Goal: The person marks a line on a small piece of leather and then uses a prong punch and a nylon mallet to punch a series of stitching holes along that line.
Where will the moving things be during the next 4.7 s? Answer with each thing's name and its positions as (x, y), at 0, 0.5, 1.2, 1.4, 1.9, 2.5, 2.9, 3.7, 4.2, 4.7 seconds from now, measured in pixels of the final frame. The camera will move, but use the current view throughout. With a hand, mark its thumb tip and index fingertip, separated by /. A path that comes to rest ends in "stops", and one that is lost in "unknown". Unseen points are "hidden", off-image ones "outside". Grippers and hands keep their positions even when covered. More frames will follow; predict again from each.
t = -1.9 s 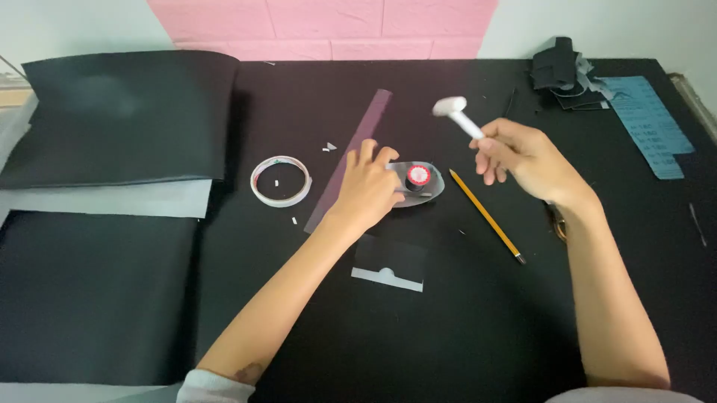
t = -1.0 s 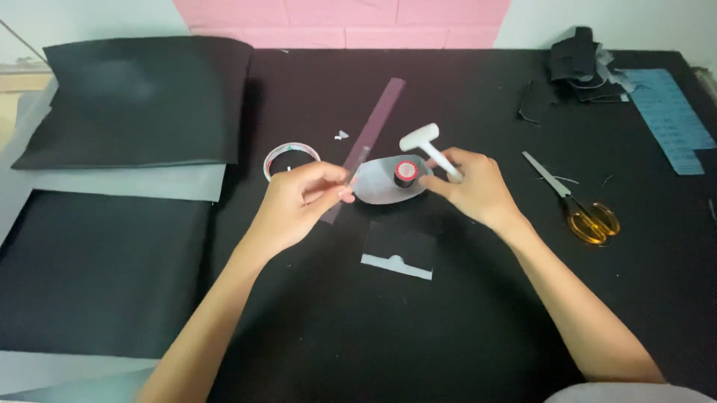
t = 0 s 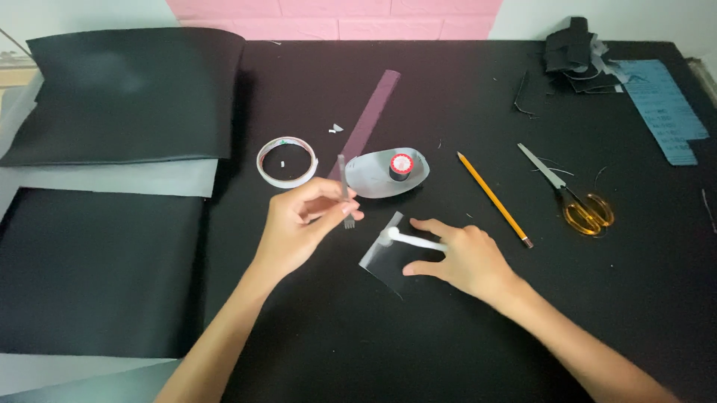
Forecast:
white nylon mallet: (416, 241) (459, 194) stops
metal prong punch: (345, 191) (381, 180) (459, 194) (453, 192) (448, 194) (451, 199) (463, 221) (457, 216) stops
small black leather piece with grey edge: (394, 257) (388, 224) (384, 217) (386, 219) (386, 218) (388, 226) (392, 238) (391, 231) stops
left hand: (353, 208)/(356, 196) (384, 192)/(384, 181) (414, 267)/(411, 235) (416, 282)/(419, 239) (414, 278)/(425, 236) (408, 268)/(417, 247) (397, 268)/(417, 255) (402, 255)/(410, 247) (400, 261)/(410, 251) (396, 249)/(407, 247)
right hand: (413, 268)/(417, 225) (457, 215)/(473, 211) (460, 184)/(445, 191) (447, 186)/(438, 192) (446, 188)/(437, 195) (435, 202)/(432, 205) (439, 226)/(444, 226) (438, 224)/(435, 214) (442, 217)/(439, 212) (445, 214)/(441, 217)

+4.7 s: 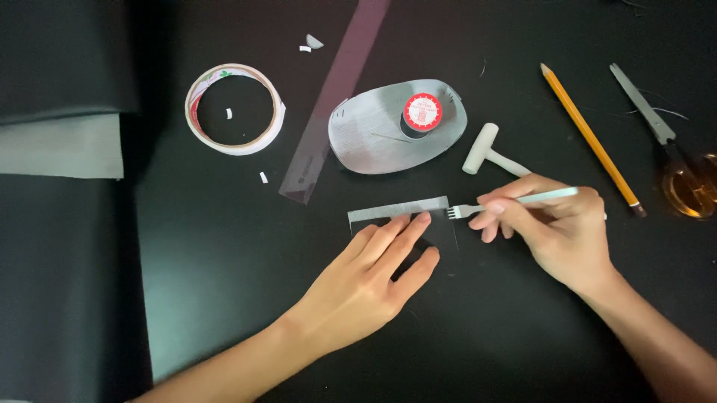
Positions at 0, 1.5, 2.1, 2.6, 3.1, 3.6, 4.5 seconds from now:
metal prong punch: (512, 203) (512, 209) (512, 208) (509, 206) (480, 205) (502, 201) (497, 205)
right hand: (490, 204)/(482, 205) (479, 224)/(477, 209) (479, 223)/(476, 210) (474, 221)/(472, 211) (456, 229)/(454, 212) (462, 225)/(459, 214) (461, 223)/(460, 219)

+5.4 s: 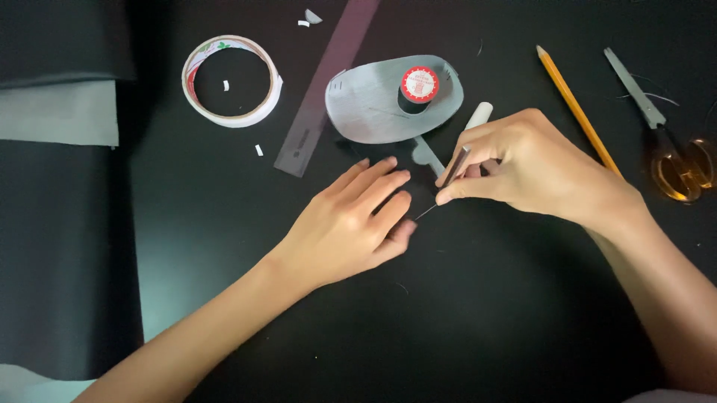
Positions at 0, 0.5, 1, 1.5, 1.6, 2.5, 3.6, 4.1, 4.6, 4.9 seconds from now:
metal prong punch: (454, 170) (461, 161) (468, 153) (470, 155) (470, 155) (471, 155) (467, 158) stops
small black leather piece with grey edge: (406, 177) (418, 168) stops
grey oval tray with thread spool: (394, 100) (412, 93) stops
left hand: (408, 219)/(399, 207) (414, 210)/(412, 196) (415, 209)/(419, 198) (401, 210)/(421, 204) stops

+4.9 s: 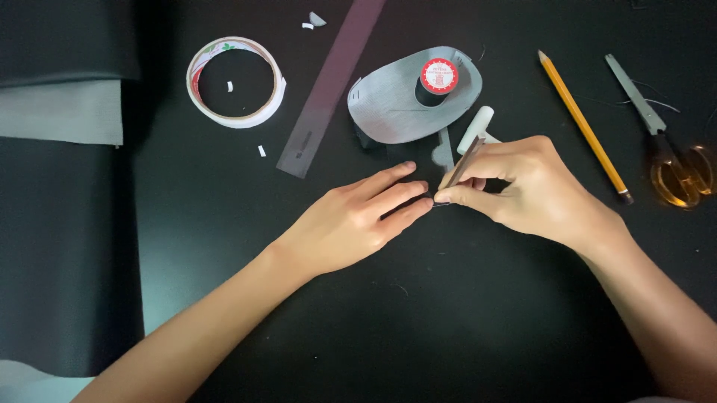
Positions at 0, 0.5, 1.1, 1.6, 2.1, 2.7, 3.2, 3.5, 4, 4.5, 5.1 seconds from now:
white nylon mallet: (476, 131) (476, 131) (476, 131) (476, 131) (476, 131) (476, 131) (476, 131) (476, 131) (476, 131) (536, 181) (679, 182)
metal prong punch: (464, 165) (462, 165) (466, 165) (469, 166) (464, 170) (459, 175) (466, 171) (463, 173) (471, 187) (474, 198) (471, 189)
left hand: (403, 210)/(423, 204) (405, 208)/(424, 202) (485, 168)/(497, 166) (423, 240)/(424, 206) (418, 238)/(422, 206) (416, 234)/(422, 207) (420, 241)/(425, 209) (419, 240)/(426, 208) (480, 203)/(481, 186) (470, 214)/(476, 195) (465, 209)/(463, 199)
right hand: (440, 202)/(446, 199) (440, 201)/(443, 195) (445, 213)/(461, 202) (445, 201)/(446, 193) (445, 202)/(446, 198) (445, 204)/(446, 202) (445, 199)/(448, 196) (445, 199)/(449, 198) (453, 199)/(456, 205) (550, 199)/(561, 162) (686, 226)/(669, 189)

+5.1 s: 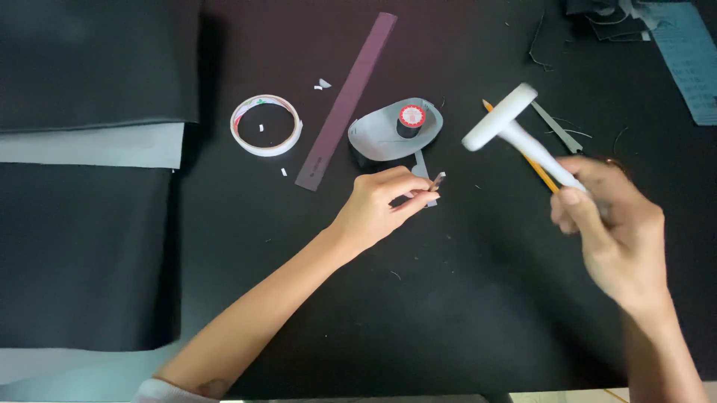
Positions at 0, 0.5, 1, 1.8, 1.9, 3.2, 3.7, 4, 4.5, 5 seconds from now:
white nylon mallet: (527, 143) (488, 195) (476, 196) (484, 204) (586, 180) (642, 182) (552, 182) (491, 203) (494, 200) (628, 86)
right hand: (568, 189)/(559, 171) (538, 244)/(532, 229) (514, 258)/(511, 241) (517, 266)/(516, 254) (604, 255)/(580, 247) (609, 257)/(602, 244) (553, 246)/(563, 260) (529, 273)/(527, 253) (537, 264)/(530, 254) (511, 169)/(540, 161)

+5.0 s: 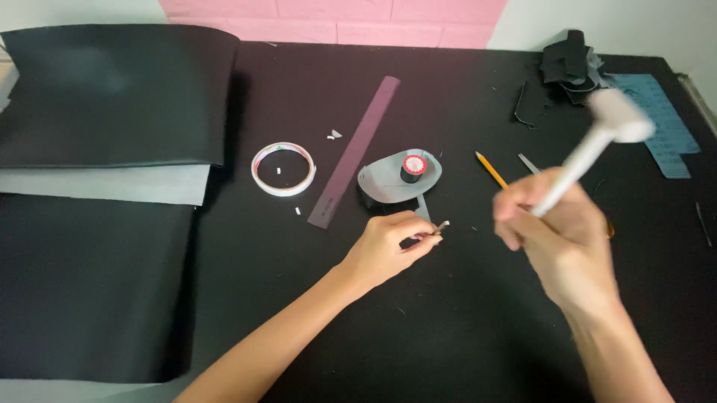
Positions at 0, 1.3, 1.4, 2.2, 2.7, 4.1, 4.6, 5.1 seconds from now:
white nylon mallet: (585, 154) (464, 239) (476, 218) (543, 208) (480, 231) (488, 234) (481, 230) (516, 220)
left hand: (436, 243)/(433, 238) (431, 228)/(437, 227) (431, 228)/(435, 227) (433, 235)/(432, 232) stops
right hand: (505, 211)/(529, 205) (444, 226)/(442, 212) (463, 231)/(461, 201) (559, 251)/(558, 234) (503, 280)/(504, 280) (509, 270)/(508, 251) (519, 276)/(516, 279) (560, 275)/(551, 287)

